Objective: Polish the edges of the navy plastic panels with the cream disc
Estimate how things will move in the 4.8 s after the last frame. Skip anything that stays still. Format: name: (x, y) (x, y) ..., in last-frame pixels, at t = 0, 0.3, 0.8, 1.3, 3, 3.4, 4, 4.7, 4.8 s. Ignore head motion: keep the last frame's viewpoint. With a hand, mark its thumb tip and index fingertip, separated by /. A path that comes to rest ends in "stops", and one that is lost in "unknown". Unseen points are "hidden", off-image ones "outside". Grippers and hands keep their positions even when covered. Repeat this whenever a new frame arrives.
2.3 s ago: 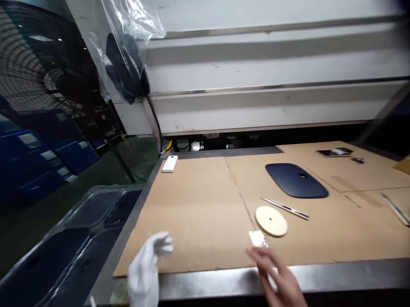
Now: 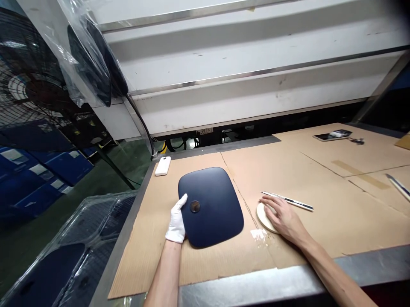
navy plastic panel with a hole: (211, 206) (216, 208) (223, 218) (229, 218) (228, 215) (229, 215) (228, 217) stops
cream polishing disc: (269, 217) (272, 220) (276, 222) (263, 223) (272, 225) (272, 225) (273, 225) (242, 220) (245, 216)
left hand: (188, 196)/(196, 193) (192, 196)/(201, 194) (199, 195)/(199, 189) (206, 204)/(207, 194) (199, 193)/(203, 192) (199, 193)/(204, 192) (197, 194)/(202, 193) (215, 213)/(211, 192) (216, 214)/(210, 192)
right hand: (266, 206)/(260, 202) (267, 204)/(266, 205) (272, 201)/(270, 205) (253, 198)/(261, 208) (300, 260)/(298, 264) outside/(314, 286) (274, 199)/(273, 206) (232, 204)/(229, 203) (232, 201)/(230, 200)

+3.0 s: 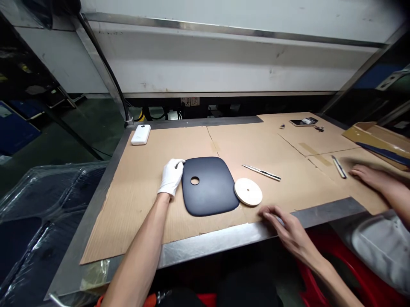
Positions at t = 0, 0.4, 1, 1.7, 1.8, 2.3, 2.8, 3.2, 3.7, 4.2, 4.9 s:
cream polishing disc: (248, 191) (248, 191) (248, 193) (222, 189) (225, 185) (220, 176) (217, 188) (220, 177) (222, 199) (223, 175) (213, 187)
left hand: (181, 164)/(186, 164) (182, 165)/(187, 164) (179, 165)/(184, 164) (198, 183)/(194, 164) (198, 184)/(193, 164) (196, 181)/(194, 164) (195, 180)/(197, 164) (194, 179)/(198, 163) (195, 180)/(198, 163) (194, 180)/(195, 161) (193, 179)/(192, 158)
right hand: (267, 216)/(264, 220) (284, 248)/(273, 233) (253, 171)/(250, 177) (215, 175)/(211, 174) (215, 172)/(213, 172) (217, 173)/(211, 173) (211, 176)/(210, 180) (219, 176)/(219, 179) (218, 178)/(219, 183) (215, 170)/(214, 174) (204, 170)/(204, 173)

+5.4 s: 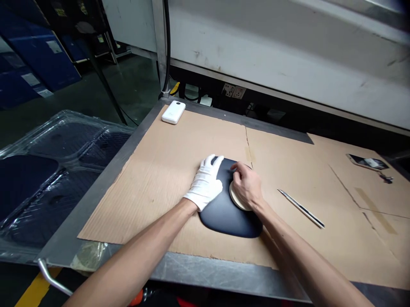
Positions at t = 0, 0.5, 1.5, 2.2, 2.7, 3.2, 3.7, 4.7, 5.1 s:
cream polishing disc: (240, 195) (248, 197) (251, 175) (247, 171) (246, 180) (243, 169) (227, 158) (218, 167) (238, 172)
left hand: (217, 181)/(222, 158) (216, 181)/(221, 158) (212, 180)/(220, 158) (212, 178)/(218, 153) (213, 179)/(212, 149) (219, 174)/(214, 150) (213, 178)/(212, 146) (214, 176)/(212, 147) (215, 178)/(214, 150)
right hand: (238, 175)/(234, 173) (254, 172)/(267, 155) (251, 151)/(249, 142) (243, 149)/(240, 140) (243, 155)/(238, 149) (241, 149)/(237, 144) (228, 138)/(226, 134) (212, 144)/(210, 140) (234, 150)/(229, 147)

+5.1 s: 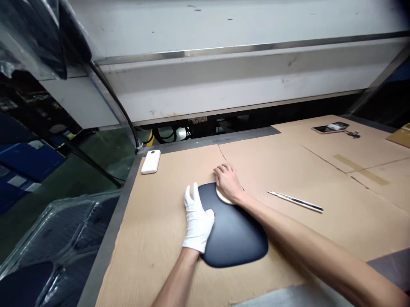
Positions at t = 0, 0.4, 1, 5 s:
navy plastic panel with a hole: (231, 225) (232, 223) (227, 219) outside
cream polishing disc: (226, 194) (243, 208) (252, 216) (253, 215)
right hand: (213, 176)/(209, 173) (227, 186)/(220, 179) (241, 207)/(230, 192) unknown

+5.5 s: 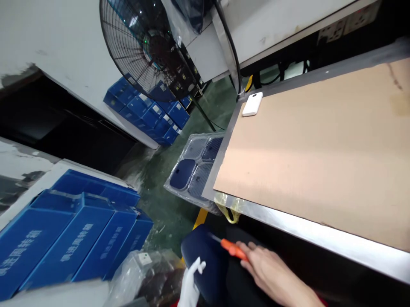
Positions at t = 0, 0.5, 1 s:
navy plastic panel with a hole: (204, 262) (189, 257) (159, 237)
orange air blow gun: (234, 249) (238, 295) (215, 233)
left hand: (199, 263)/(198, 263) (184, 261)/(182, 260) (144, 251)/(147, 251)
right hand: (244, 274)/(236, 262) (257, 287)/(245, 273) (235, 240)/(219, 223)

